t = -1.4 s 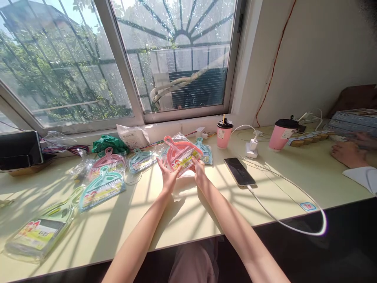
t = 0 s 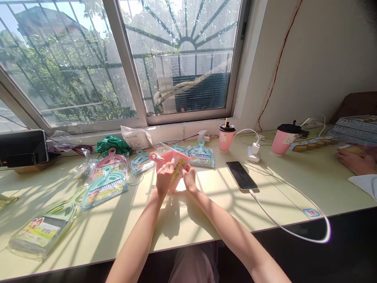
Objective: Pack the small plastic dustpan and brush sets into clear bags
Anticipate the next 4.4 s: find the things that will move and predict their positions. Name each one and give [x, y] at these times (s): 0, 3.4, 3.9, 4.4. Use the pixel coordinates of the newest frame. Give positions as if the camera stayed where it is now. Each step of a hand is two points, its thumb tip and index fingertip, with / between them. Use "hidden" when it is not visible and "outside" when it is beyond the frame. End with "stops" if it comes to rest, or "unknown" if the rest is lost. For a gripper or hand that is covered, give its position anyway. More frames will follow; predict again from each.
pink dustpan and brush set in clear bag: [174, 167] [165, 168] [181, 156] [193, 153]
right hand: [179, 165]/[178, 166] [172, 165]/[176, 167] [190, 158]/[190, 156] [198, 152]/[195, 153]

